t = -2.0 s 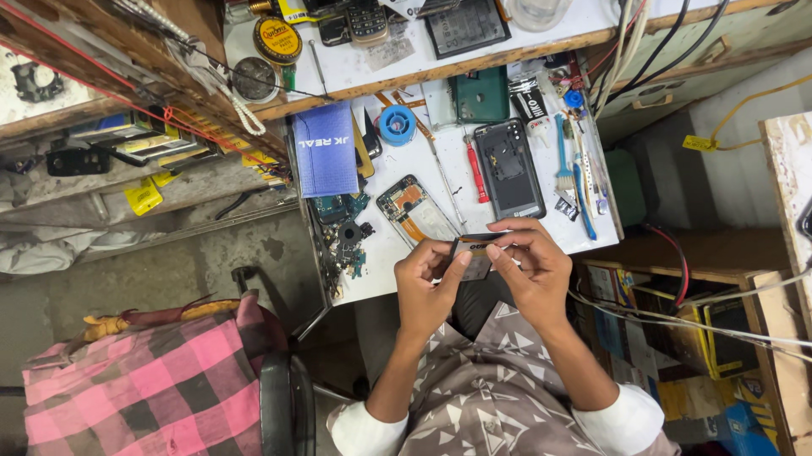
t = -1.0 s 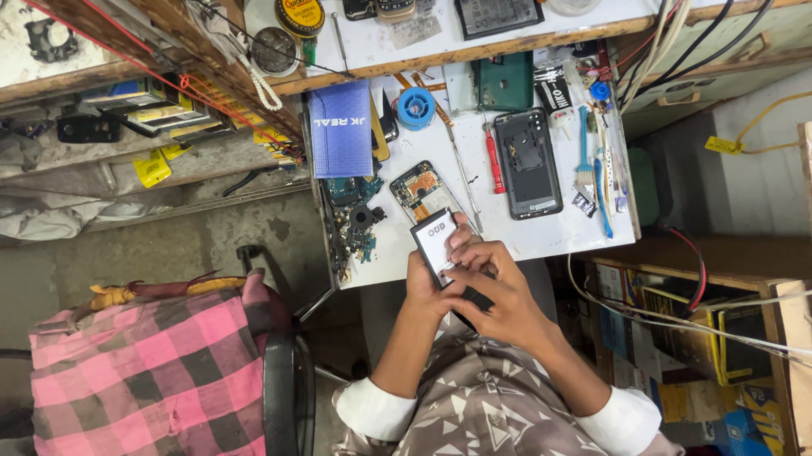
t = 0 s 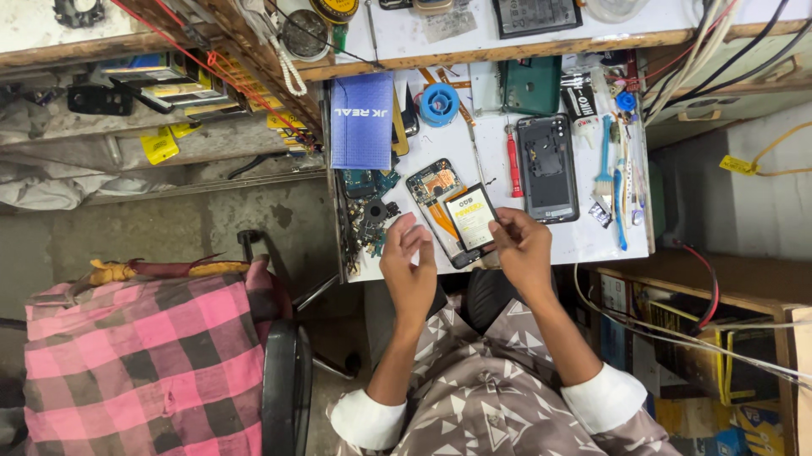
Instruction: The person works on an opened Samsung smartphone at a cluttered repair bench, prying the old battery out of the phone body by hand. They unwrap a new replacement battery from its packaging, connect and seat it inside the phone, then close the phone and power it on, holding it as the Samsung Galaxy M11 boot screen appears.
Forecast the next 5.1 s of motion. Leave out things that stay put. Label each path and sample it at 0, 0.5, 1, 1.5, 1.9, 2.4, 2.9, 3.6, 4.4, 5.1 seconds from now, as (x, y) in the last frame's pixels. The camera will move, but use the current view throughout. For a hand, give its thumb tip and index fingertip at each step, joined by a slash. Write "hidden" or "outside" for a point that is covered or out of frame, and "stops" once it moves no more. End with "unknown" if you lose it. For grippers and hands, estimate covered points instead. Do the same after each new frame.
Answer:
white-labelled phone battery: (473, 218) (463, 222) (476, 226) (490, 214) (503, 205) (491, 206) (506, 198) (504, 207) (504, 211) (498, 211)
opened smartphone body: (445, 210) (448, 207) (454, 206) (453, 191) (439, 179) (441, 182) (449, 187) stops
left hand: (426, 236)/(413, 217) (456, 230)/(416, 204) (453, 205)/(451, 229) (441, 185)/(444, 185) (429, 180)/(429, 165) (432, 188)/(432, 169) (463, 198)/(441, 177) (457, 193)/(440, 182) (454, 208)/(436, 185) (451, 208)/(435, 180)
right hand: (491, 223)/(489, 214) (483, 225)/(483, 213) (492, 224)/(487, 214) (511, 222)/(510, 214) (521, 216)/(520, 207) (509, 217)/(510, 208) (525, 211)/(527, 203) (523, 217)/(522, 209) (523, 224)/(522, 214) (516, 222)/(516, 214)

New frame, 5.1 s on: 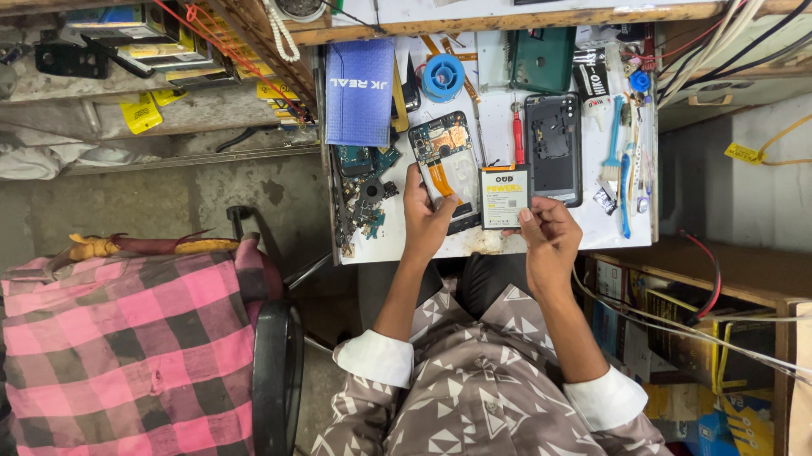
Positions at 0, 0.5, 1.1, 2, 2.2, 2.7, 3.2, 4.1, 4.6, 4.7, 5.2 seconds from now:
white-labelled phone battery: (505, 198) (500, 196) (561, 210) (537, 218) (497, 221) (475, 214) (472, 213) (470, 219) (524, 212) (529, 211) (554, 235)
left hand: (456, 194)/(441, 164) (429, 173)/(438, 157) (429, 174)/(427, 156) (431, 176)/(425, 158) (430, 176)/(426, 159) (401, 169)/(419, 153) (412, 169)/(424, 155) (429, 178)/(430, 158) (433, 179)/(431, 161) (435, 177)/(431, 160) (440, 177)/(435, 154)
right hand: (523, 210)/(523, 202) (517, 208)/(517, 200) (554, 208)/(532, 205) (531, 213)/(506, 213) (508, 217)/(494, 213) (502, 217)/(493, 209) (504, 217)/(490, 215) (484, 224)/(481, 225) (536, 196)/(543, 176) (537, 193)/(546, 179) (569, 214)/(576, 205)

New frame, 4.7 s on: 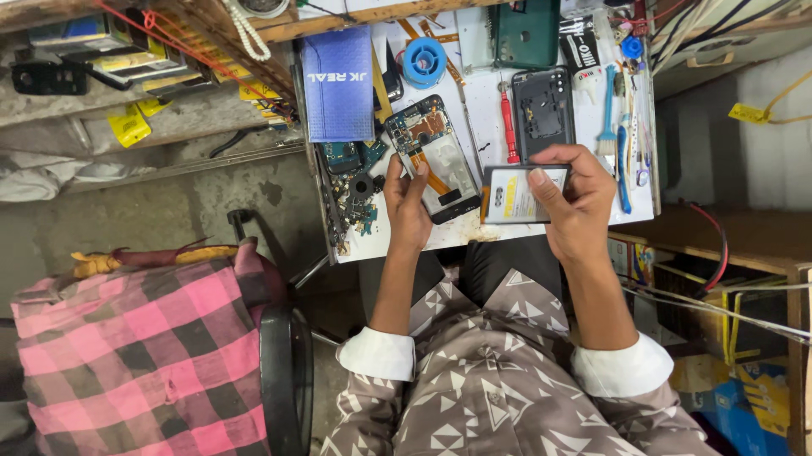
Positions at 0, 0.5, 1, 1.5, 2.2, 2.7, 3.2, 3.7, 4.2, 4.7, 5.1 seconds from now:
white-labelled phone battery: (524, 194) (551, 217) (561, 218) (563, 218) (563, 218) (560, 214) (560, 213) (561, 209) (565, 205) (561, 202) (531, 175)
right hand: (531, 174)/(539, 159) (566, 194)/(572, 183) (576, 196)/(580, 190) (578, 195)/(582, 189) (576, 196)/(584, 183) (576, 192)/(582, 179) (575, 189)/(580, 176) (574, 187)/(582, 174) (580, 181)/(587, 168) (574, 177)/(581, 166) (555, 156)/(563, 152)

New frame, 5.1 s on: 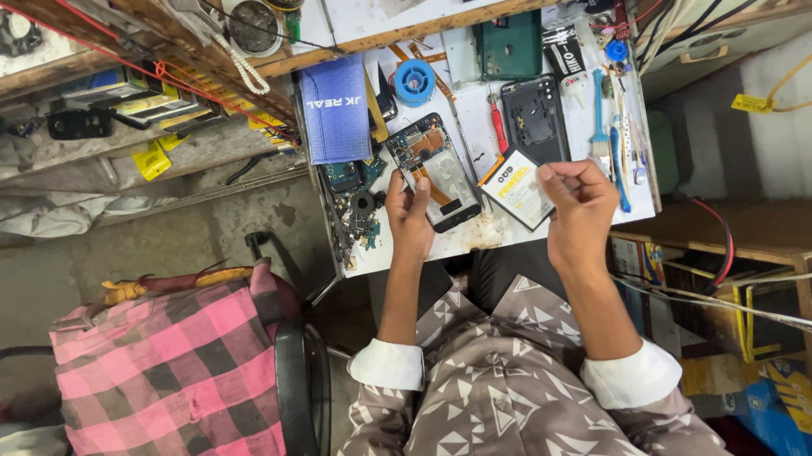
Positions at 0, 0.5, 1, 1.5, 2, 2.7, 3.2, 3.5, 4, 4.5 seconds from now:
white-labelled phone battery: (520, 190) (506, 189) (521, 201) (516, 198) (468, 192) (438, 194) (435, 197) (435, 198) (466, 184) (451, 194)
left hand: (424, 179)/(421, 163) (425, 180)/(421, 164) (426, 181)/(422, 162) (426, 181)/(421, 162) (405, 177)/(416, 164) (399, 178)/(417, 170) stops
right hand: (543, 171)/(550, 167) (534, 176)/(540, 170) (533, 180)/(537, 175) (531, 178)/(535, 171) (481, 198)/(482, 174) (450, 195)/(452, 170) (447, 200)/(453, 178) (448, 203)/(457, 182) (477, 190)/(487, 175) (466, 199)/(471, 183)

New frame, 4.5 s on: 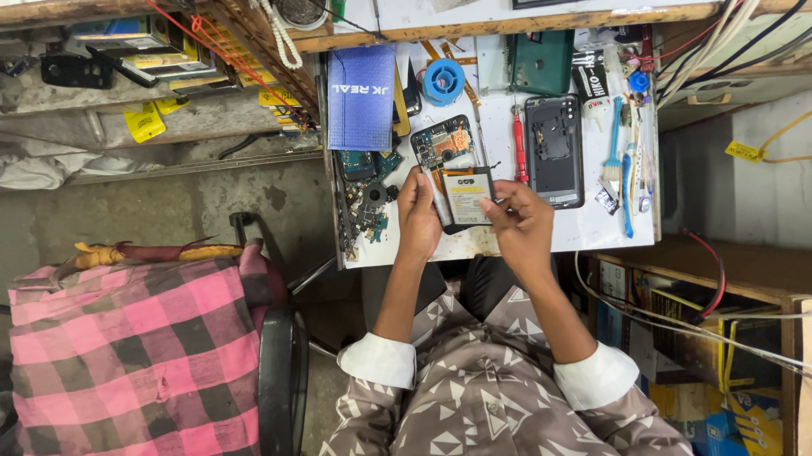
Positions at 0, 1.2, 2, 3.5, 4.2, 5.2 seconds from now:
white-labelled phone battery: (468, 196) (456, 196) (461, 200) (457, 197) (454, 200) (508, 209)
left hand: (420, 172)/(441, 167) (457, 185)/(445, 165) (463, 189)/(452, 173) (444, 176)/(447, 168) (424, 171)/(439, 153) (410, 166)/(441, 144)
right hand: (483, 203)/(489, 188) (463, 193)/(482, 196) (465, 169)/(466, 152) (460, 183)/(468, 159) (439, 204)/(470, 162) (511, 189)/(525, 173)

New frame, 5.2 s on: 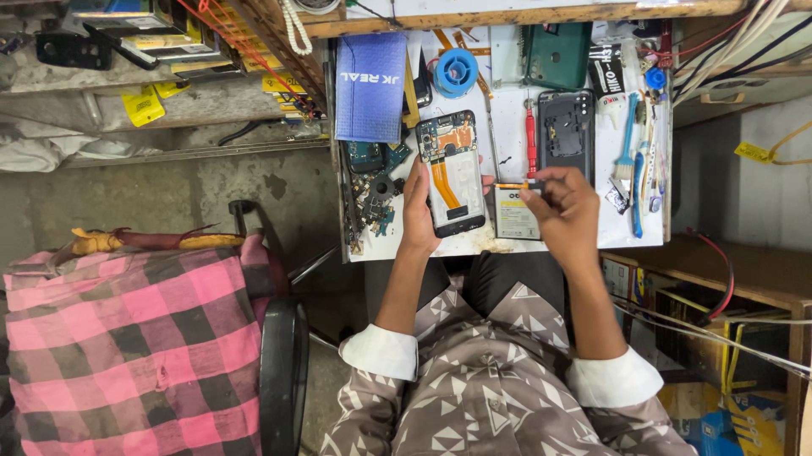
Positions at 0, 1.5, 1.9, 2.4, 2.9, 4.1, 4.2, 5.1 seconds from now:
opened smartphone body: (450, 174) (465, 180) (465, 179) (463, 177) (463, 178) (469, 184) (470, 185) (470, 194)
left hand: (420, 164)/(452, 143) (438, 172)/(463, 169) (439, 170)/(465, 163) (435, 170)/(460, 163) (433, 171)/(458, 160) (455, 172)/(461, 162) (455, 172)/(462, 163) (456, 178)/(461, 178)
right hand: (522, 192)/(537, 175) (472, 172)/(467, 160) (477, 174)/(469, 160) (461, 175)/(456, 164) (465, 171)/(454, 159) (468, 174)/(490, 143) (467, 175)/(490, 145) (467, 183)/(492, 157)

